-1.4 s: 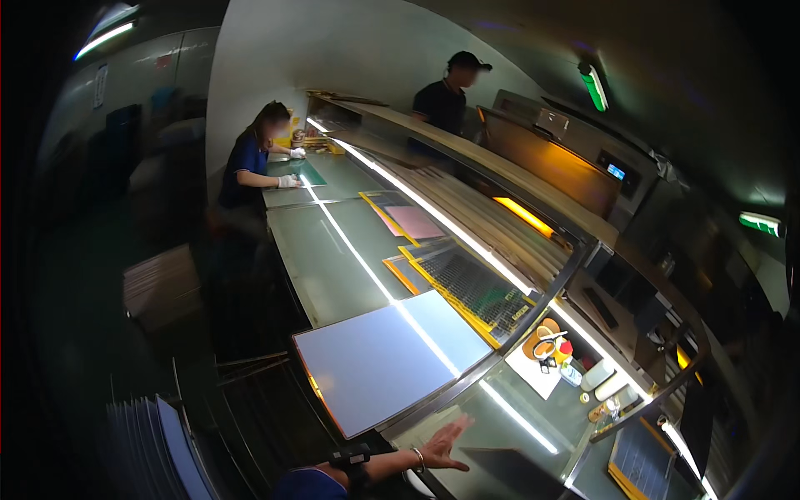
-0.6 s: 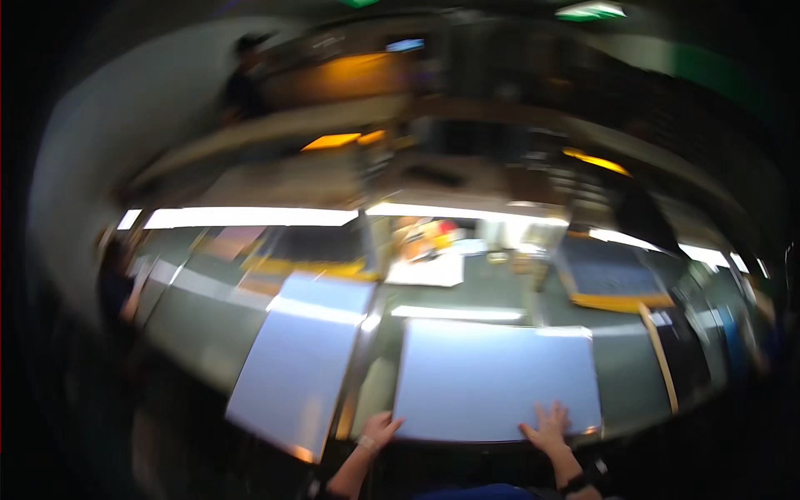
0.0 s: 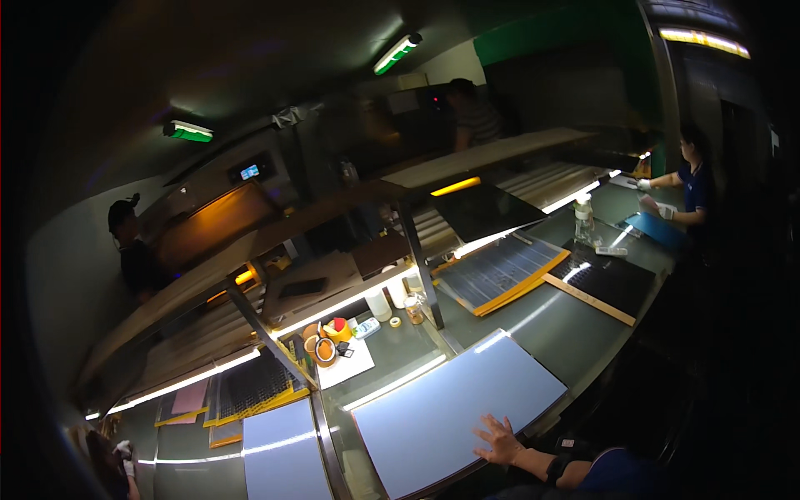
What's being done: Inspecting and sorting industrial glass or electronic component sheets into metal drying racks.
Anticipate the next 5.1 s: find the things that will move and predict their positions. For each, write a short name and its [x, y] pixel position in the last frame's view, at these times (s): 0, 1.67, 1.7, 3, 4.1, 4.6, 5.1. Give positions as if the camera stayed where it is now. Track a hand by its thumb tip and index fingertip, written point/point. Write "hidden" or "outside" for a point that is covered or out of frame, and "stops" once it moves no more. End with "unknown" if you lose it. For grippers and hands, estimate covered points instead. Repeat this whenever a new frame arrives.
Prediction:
pale blue copper-edged panel: [285, 455] [369, 491] [368, 489] [361, 489] [348, 479] outside outside
transparent film with black circuit pattern: hidden [367, 497] [367, 496] outside [351, 480] [328, 465] [280, 389]
right hand: [474, 452]/[473, 431] outside outside outside outside [358, 396]/[343, 407] [365, 301]/[359, 298]

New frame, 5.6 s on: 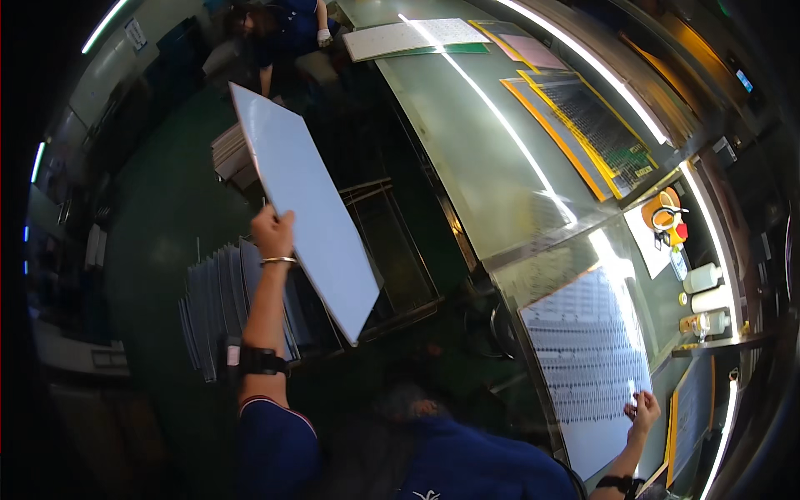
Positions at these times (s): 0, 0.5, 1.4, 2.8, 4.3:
pale blue copper-edged panel: [306, 206] [363, 222] [362, 233] hidden hidden
transparent film with black circuit pattern: [585, 331] [609, 350] [616, 332] [628, 406] [600, 367]
left hand: [288, 213]/[284, 215] [365, 239]/[364, 229] [381, 243]/[372, 236] [592, 338]/[595, 338] [543, 299]/[554, 295]
right hand: [643, 392]/[642, 391] [632, 443]/[636, 445] [628, 444]/[629, 446] outside [589, 483]/[590, 480]

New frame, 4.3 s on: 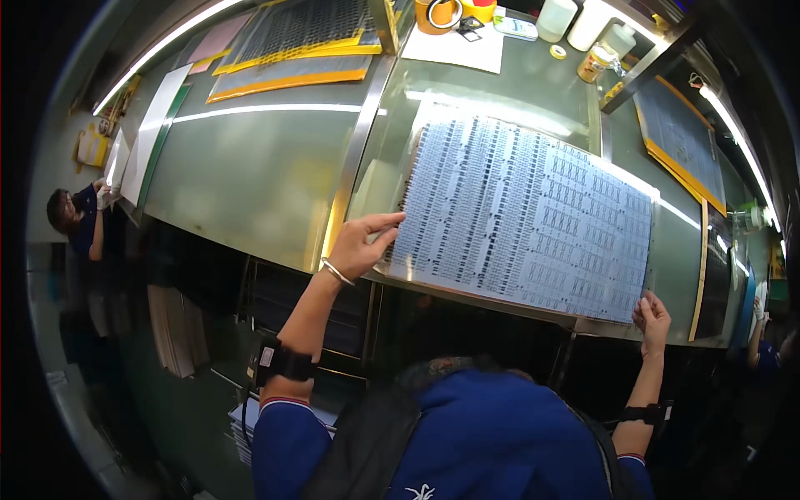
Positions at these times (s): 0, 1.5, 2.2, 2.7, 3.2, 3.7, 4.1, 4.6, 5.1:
transparent film with black circuit pattern: [528, 215] [539, 210] [579, 213] [581, 216] [564, 213] [525, 211] [516, 213] [533, 219] [532, 213]
left hand: [392, 236]/[400, 218] [389, 271]/[414, 236] [371, 284]/[389, 245] [372, 288]/[389, 248] [377, 284]/[395, 245] [387, 280]/[409, 240] [387, 277]/[410, 238] [384, 281]/[400, 240] [450, 158]/[440, 134]
right hand: [640, 304]/[640, 296] [652, 300]/[655, 290] [641, 203]/[643, 191] [640, 205]/[641, 191] [641, 207]/[641, 195] [646, 206]/[644, 195] [649, 200]/[647, 188] [640, 205]/[644, 191] [634, 205]/[644, 194]

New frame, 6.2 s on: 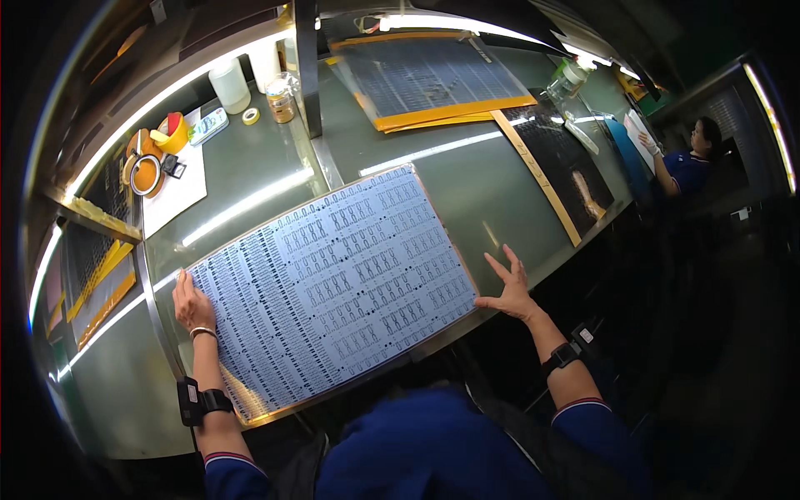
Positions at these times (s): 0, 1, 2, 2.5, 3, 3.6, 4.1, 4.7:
transparent film with black circuit pattern: [328, 290] [315, 267] stops
left hand: [190, 291]/[187, 275] [196, 303]/[181, 283] [236, 351]/[220, 334] [255, 397]/[238, 381] [256, 379]/[237, 370] [259, 377]/[227, 368] [257, 368]/[229, 362] [262, 362]/[231, 355]
right hand: [475, 306]/[488, 256] [396, 202]/[400, 176] [407, 210]/[420, 185] [445, 291]/[454, 263] [434, 277]/[446, 249] [403, 236]/[416, 207] [413, 231]/[421, 208] [423, 228]/[434, 203]

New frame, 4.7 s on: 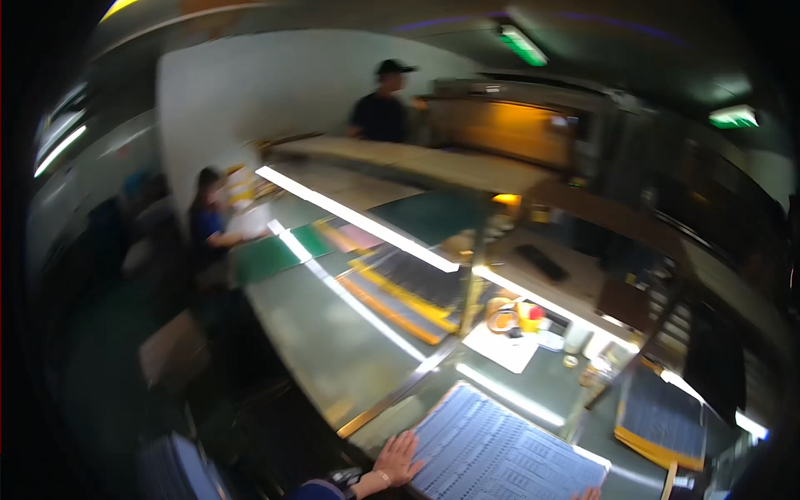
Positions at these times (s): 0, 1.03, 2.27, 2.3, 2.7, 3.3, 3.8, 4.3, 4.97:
left hand: [422, 462]/[414, 439] [394, 463]/[387, 441] [400, 462]/[393, 439] [399, 462]/[392, 439] [410, 472]/[404, 447] [413, 465]/[405, 443] [462, 413]/[455, 392] [466, 410]/[461, 392] [416, 456]/[410, 434]
right hand: outside/[592, 491] [690, 409]/[718, 396] [654, 403]/[684, 384] [669, 390]/[699, 370] [697, 350]/[710, 330] [570, 498]/[586, 488] outside/[587, 491] [582, 484]/[592, 472] outside

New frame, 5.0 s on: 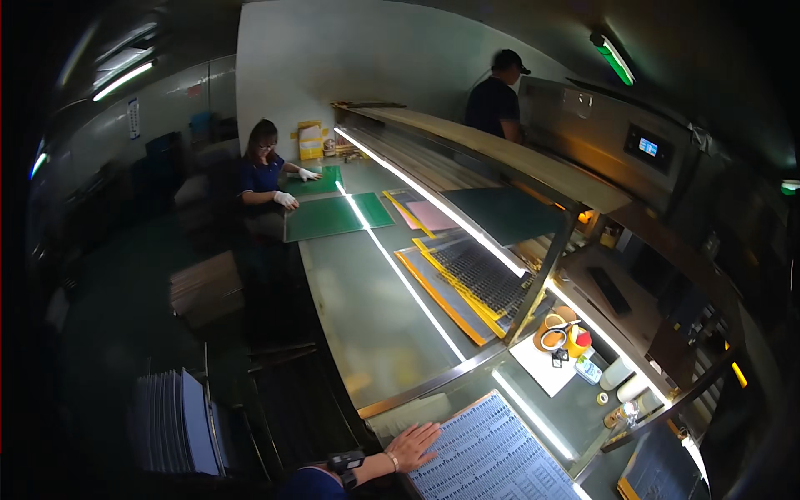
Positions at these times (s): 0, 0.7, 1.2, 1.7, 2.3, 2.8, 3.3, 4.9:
pale blue copper-edged panel: [490, 460] [490, 460] [490, 460] [490, 460] [490, 460] [490, 460] [490, 460] [485, 493]
transparent film with black circuit pattern: [490, 460] [490, 460] [490, 460] [490, 460] [490, 460] [490, 460] [490, 460] [485, 493]
left hand: [436, 454]/[439, 430] [402, 442]/[388, 449] [388, 454]/[379, 456] [401, 451]/[389, 456] [404, 473]/[413, 448] [392, 474]/[413, 453] [375, 467]/[383, 450] [379, 459]/[377, 466]

